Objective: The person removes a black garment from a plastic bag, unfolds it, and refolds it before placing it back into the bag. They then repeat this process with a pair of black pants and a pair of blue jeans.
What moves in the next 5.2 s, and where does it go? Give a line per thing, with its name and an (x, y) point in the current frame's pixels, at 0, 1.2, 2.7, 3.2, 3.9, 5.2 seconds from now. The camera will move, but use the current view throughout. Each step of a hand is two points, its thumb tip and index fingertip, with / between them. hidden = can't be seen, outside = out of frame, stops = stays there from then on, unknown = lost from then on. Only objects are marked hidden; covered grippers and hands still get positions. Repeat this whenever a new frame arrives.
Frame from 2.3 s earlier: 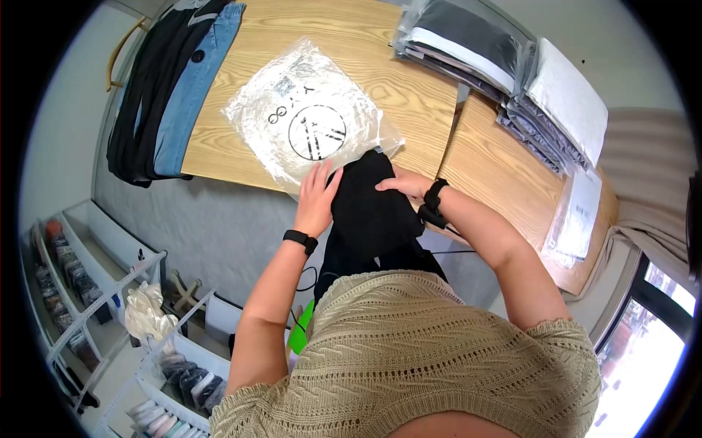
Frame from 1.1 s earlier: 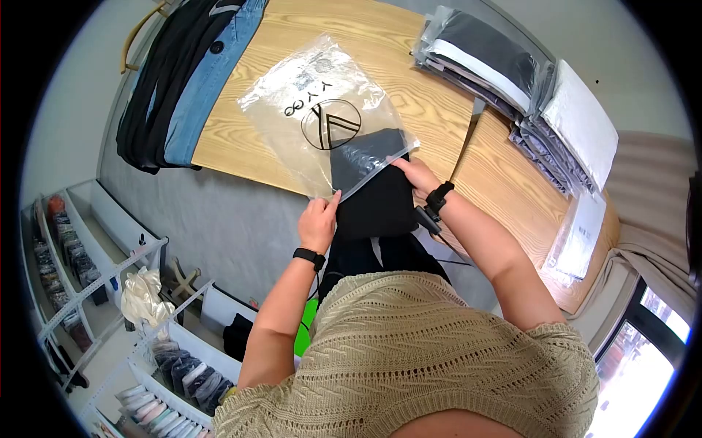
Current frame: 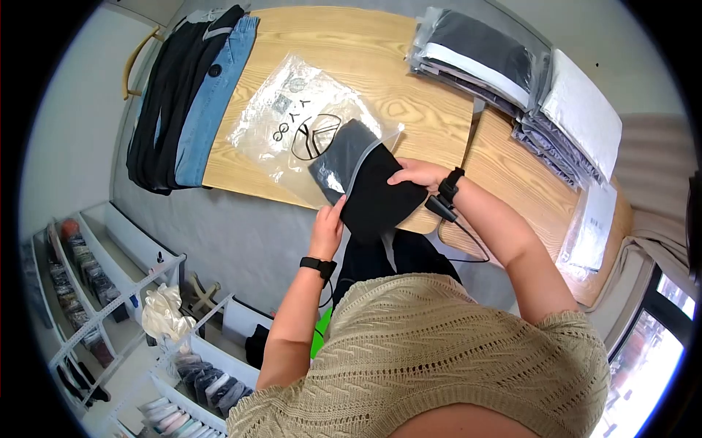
folded black garment: (367, 178) (376, 131) (341, 100) (339, 106) (366, 130) (366, 149)
clear plastic bag with logo: (313, 129) (369, 125) (361, 137) (355, 152) (369, 172) (366, 150)
left hand: (339, 217)/(344, 193) (377, 227)/(385, 204) (341, 241)/(366, 216) (297, 166)/(288, 151) (333, 172)/(329, 165) (305, 162)/(315, 179)
right hand: (388, 179)/(379, 172) (391, 145)/(398, 146) (343, 153)/(346, 145) (423, 138)/(426, 134) (416, 166)/(418, 171) (430, 166)/(422, 177)

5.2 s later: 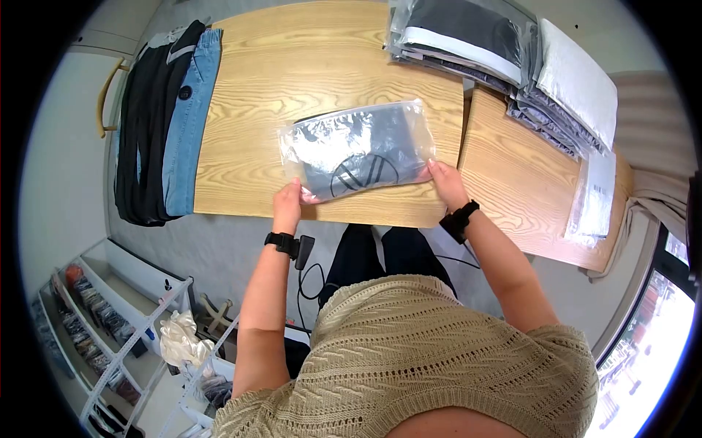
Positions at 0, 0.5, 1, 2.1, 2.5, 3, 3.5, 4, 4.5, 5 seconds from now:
left hand: (295, 175)/(308, 191) (307, 176)/(316, 194) (360, 167)/(355, 139) (366, 168)/(359, 132) (362, 167)/(359, 133) (356, 173)/(357, 139) (357, 172)/(358, 136) (338, 201)/(340, 174) (309, 202)/(319, 167) (293, 174)/(277, 138)
right hand: (428, 159)/(420, 171) (420, 165)/(427, 149) (359, 155)/(358, 131) (370, 151)/(364, 132) (366, 163)/(364, 141) (363, 161)/(360, 139) (363, 160)/(360, 137) (409, 162)/(407, 141) (423, 164)/(419, 149) (393, 161)/(396, 126)

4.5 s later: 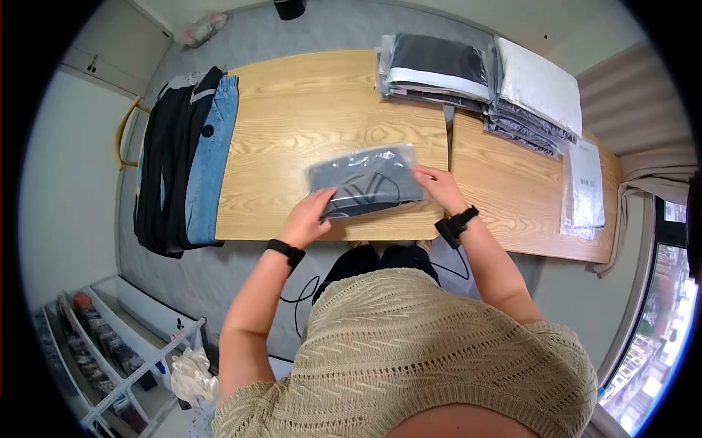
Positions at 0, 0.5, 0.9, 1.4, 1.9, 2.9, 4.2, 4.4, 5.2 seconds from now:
folded black garment: (365, 184) (354, 175) (357, 166) (368, 175) (369, 173) stops
clear plastic bag with logo: (364, 182) (354, 173) (357, 166) (368, 175) (369, 173) stops
left hand: (323, 216)/(332, 184) (309, 192)/(294, 166) (319, 192)/(316, 186) (327, 189)/(325, 193) (332, 210)/(320, 202) (368, 175)/(367, 148) (347, 183)/(362, 164) (348, 179)/(361, 159) (326, 186)/(322, 190)
right hand: (415, 177)/(412, 167) (391, 180)/(391, 151) (397, 170)/(400, 157) (407, 189)/(419, 163) (408, 198)/(418, 172) (376, 172)/(371, 150) (381, 174)/(374, 153) (380, 173)/(373, 151) (413, 183)/(412, 179)

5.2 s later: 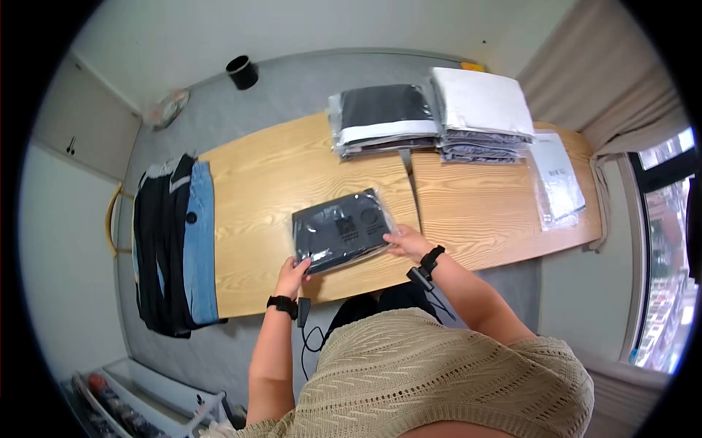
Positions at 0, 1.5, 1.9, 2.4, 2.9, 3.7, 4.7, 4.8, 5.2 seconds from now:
folded black garment: (341, 230) (383, 102) stops
clear plastic bag with logo: (341, 230) (383, 102) stops
black sweatpants with grey waistband: (161, 243) (161, 243) (161, 243) (161, 243) (163, 248) (209, 264) (305, 252) (307, 253) (364, 285)
left hand: (308, 255)/(305, 259) (322, 122)/(316, 123) (218, 233)/(213, 229) (184, 285)/(172, 281) (177, 282)/(176, 281) (305, 293)/(305, 286) (249, 216)/(241, 215) (256, 215)/(251, 213) (364, 308)/(349, 307)
right hand: (385, 233)/(384, 229) (432, 175)/(428, 173) (375, 207)/(373, 206) (331, 241)/(330, 241) (332, 247)/(332, 247) (295, 265)/(295, 272) (417, 269)/(418, 264) (421, 266)/(421, 259) (429, 254)/(431, 227)

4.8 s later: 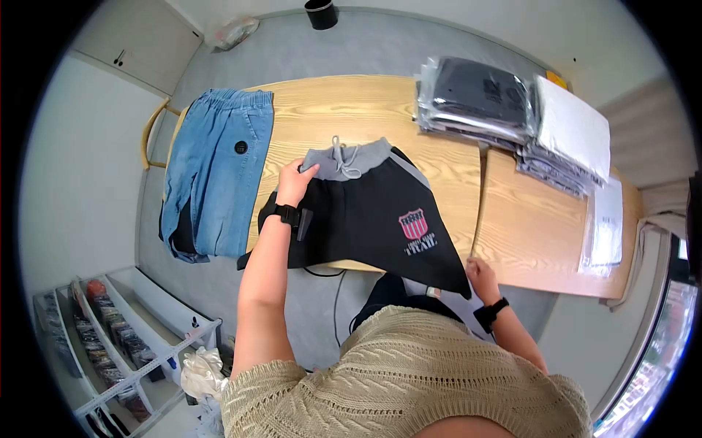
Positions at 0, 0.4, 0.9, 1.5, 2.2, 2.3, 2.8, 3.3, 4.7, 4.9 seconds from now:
black sweatpants with grey waistband: (356, 216) (422, 281) (457, 343) (496, 343) (543, 313) (544, 315) (526, 341) (505, 341) (456, 326) (453, 321)
left hand: (317, 164)/(312, 161) (429, 314)/(415, 310) (472, 416)/(462, 414) (495, 371)/(490, 361) (573, 366)/(586, 344) (570, 368)/(587, 349) (548, 377)/(582, 357) (540, 368)/(546, 344) unknown
right hand: (467, 267)/(469, 260) (487, 264)/(496, 237) (549, 315)/(541, 302) (592, 346)/(584, 335) (587, 352)/(575, 345) (589, 355)/(577, 347) (562, 377)/(570, 359) (554, 370)/(559, 350) (519, 303)/(527, 297) (540, 305)/(543, 302)

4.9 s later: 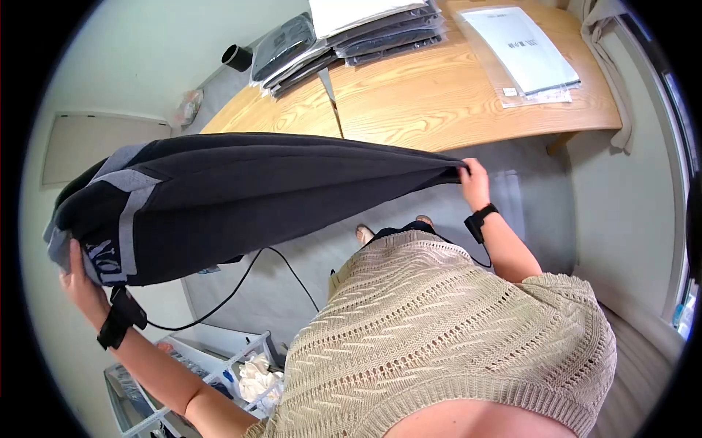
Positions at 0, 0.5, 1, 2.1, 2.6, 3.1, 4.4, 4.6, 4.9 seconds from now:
black sweatpants with grey waistband: (247, 197) (299, 167) (275, 133) (341, 139) (348, 138) (336, 147) (298, 157) stops
left hand: (71, 241)/(74, 232) (170, 203)/(173, 201) (201, 174)/(191, 176) (284, 203)/(284, 194) (291, 208)/(290, 196) (289, 209)/(289, 193) (263, 195)/(266, 180) (251, 201)/(253, 188) (247, 205)/(250, 196)
right hand: (459, 165)/(461, 159) (482, 93)/(503, 97) (380, 62)/(382, 50) (473, 97)/(481, 100) (469, 87)/(482, 91) (482, 113)/(494, 119) (309, 194)/(297, 183) (314, 189)/(300, 180) (337, 174)/(325, 162)

